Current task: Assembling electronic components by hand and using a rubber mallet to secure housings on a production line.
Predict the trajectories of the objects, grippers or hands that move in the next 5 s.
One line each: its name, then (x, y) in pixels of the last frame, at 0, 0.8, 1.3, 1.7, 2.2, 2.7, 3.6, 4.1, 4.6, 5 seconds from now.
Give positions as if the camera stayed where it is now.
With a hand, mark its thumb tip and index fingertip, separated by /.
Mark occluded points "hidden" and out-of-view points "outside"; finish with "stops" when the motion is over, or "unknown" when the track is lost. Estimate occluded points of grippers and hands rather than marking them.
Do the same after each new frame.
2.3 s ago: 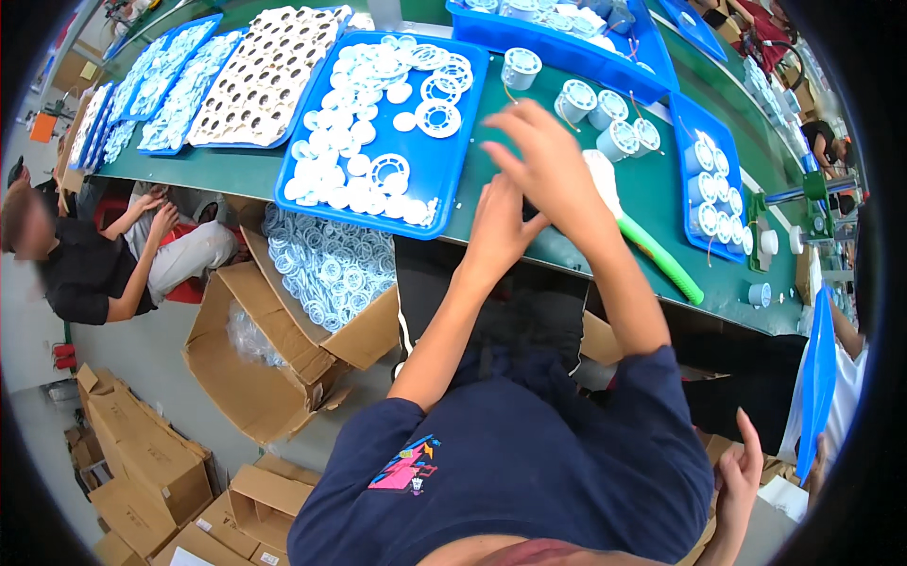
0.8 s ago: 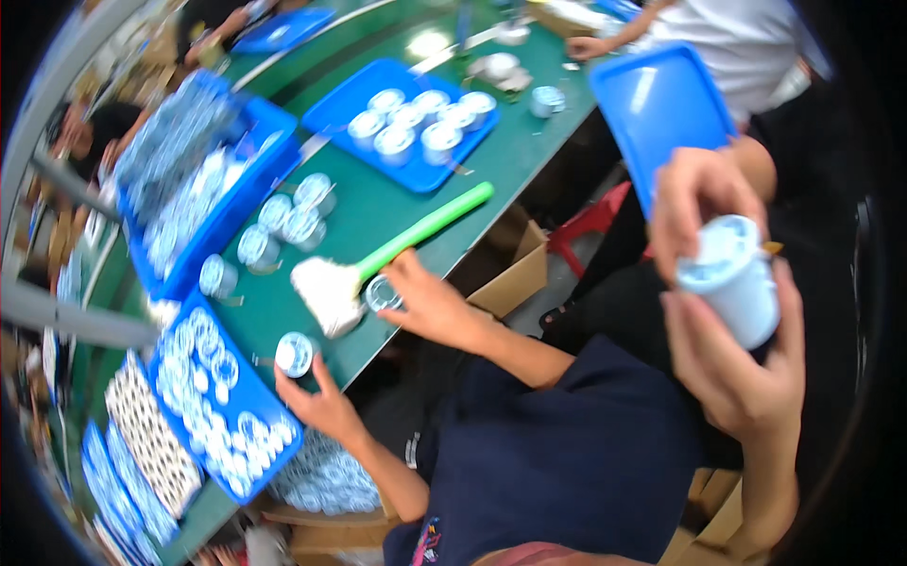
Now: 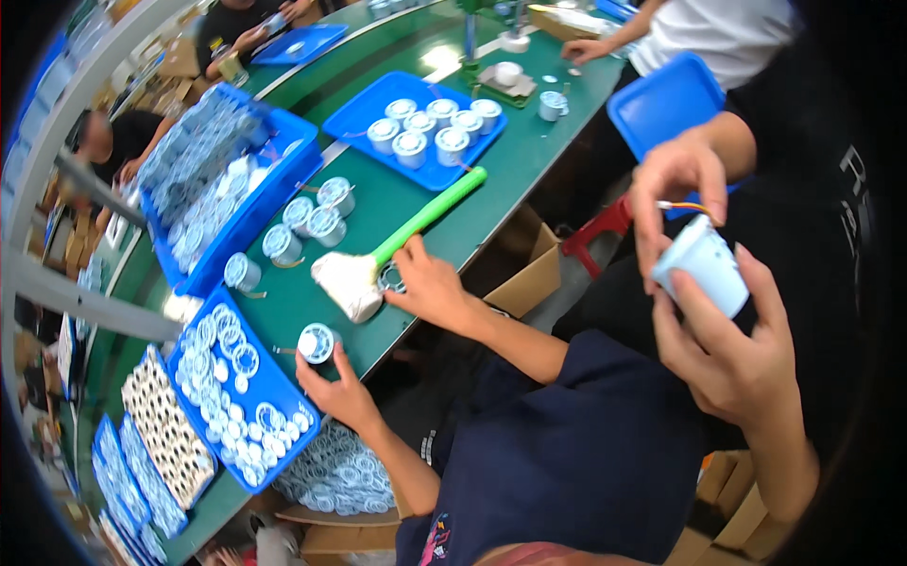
green-handled mallet with white wrapped head: (385, 252) (385, 252) (385, 252) (385, 252) (385, 252) (385, 252) (355, 233) (358, 303) (375, 259) (389, 247)
light blue slotted ring cap: (394, 277) (393, 285) (315, 342) (326, 342) (329, 342) (329, 344) (329, 334) stops
left hand: (332, 355)/(297, 358) (342, 346)/(303, 351) (352, 350)/(312, 355) (355, 346)/(312, 353) (353, 346)/(313, 351) (354, 348)/(311, 351) (352, 334)/(309, 341) (334, 360)/(304, 350) (348, 345)/(315, 337) (350, 336)/(308, 333)
right hand: (408, 282)/(401, 240) (402, 303)/(390, 269) (326, 360)/(310, 322) (334, 365)/(318, 330) (338, 364)/(321, 330) (337, 364)/(318, 332) (355, 258)/(359, 244) (352, 324)/(351, 295) (376, 275)/(376, 263) (388, 263)/(391, 257)

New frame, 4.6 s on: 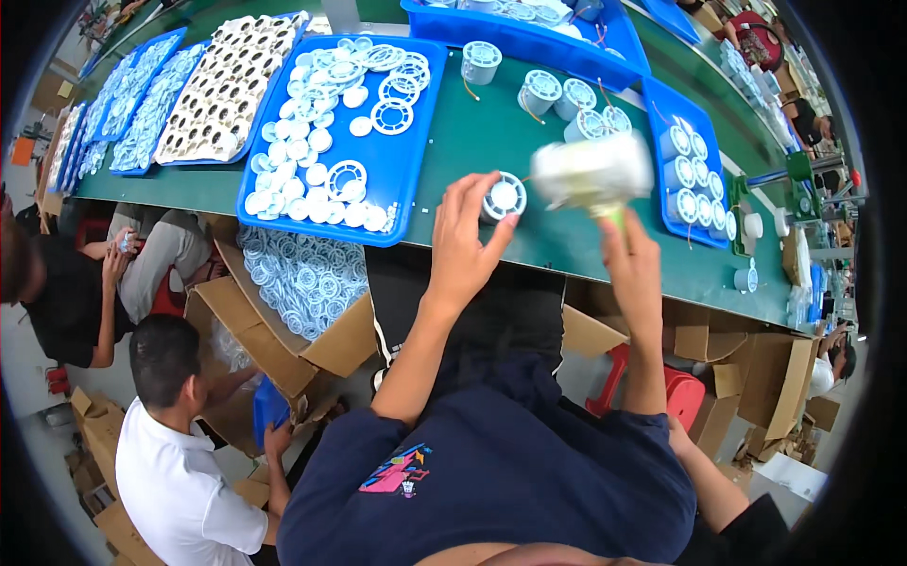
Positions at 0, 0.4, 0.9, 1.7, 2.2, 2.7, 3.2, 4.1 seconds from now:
green-handled mallet with white wrapped head: (604, 205) (614, 211) (625, 185) (587, 190) (574, 168) (584, 165) (580, 189) (580, 189)
light blue cylindrical housing with wire: (500, 200) (506, 196) (485, 195) (485, 193) (488, 192) (491, 193) (502, 208) (723, 151)
light blue slotted ring cap: (503, 195) (507, 191) (478, 187) (487, 189) (490, 188) (493, 190) (497, 203) (728, 150)
left hand: (507, 220)/(495, 181) (518, 217)/(493, 169) (488, 205)/(466, 168) (491, 214)/(474, 162) (490, 211)/(457, 151) (494, 217)/(464, 160) (509, 231)/(481, 173) (573, 155)/(561, 108)
right hand: (602, 219)/(602, 208) (612, 222)/(608, 218) (622, 198)/(618, 193) (588, 205)/(588, 192) (580, 159)/(573, 156) (562, 166)/(573, 147) (544, 252)/(568, 186) (714, 147)/(738, 144)

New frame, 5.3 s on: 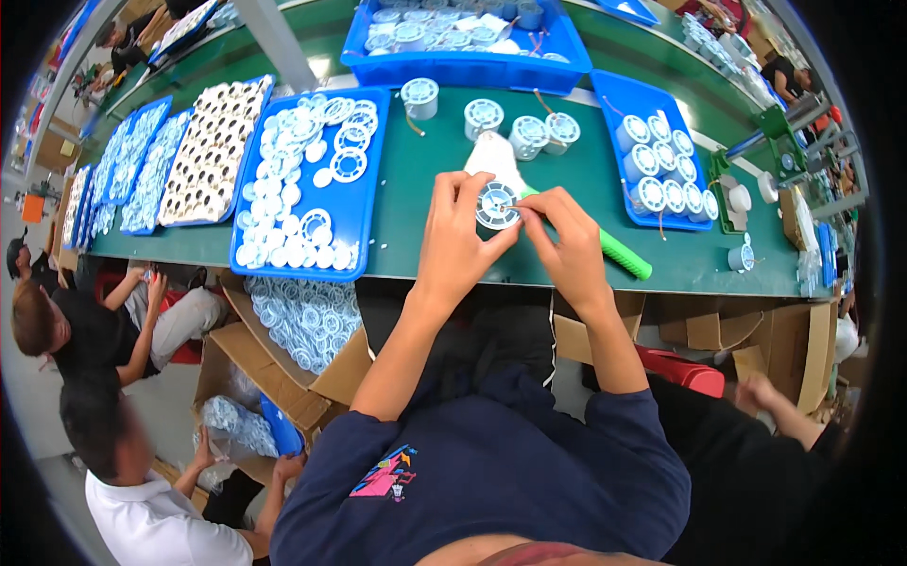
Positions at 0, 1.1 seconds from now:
light blue cylindrical housing with wire: (496, 208) (443, 228)
left hand: (510, 227)/(490, 176) (462, 240)/(422, 208)
right hand: (525, 215)/(526, 205) (385, 193)/(361, 184)

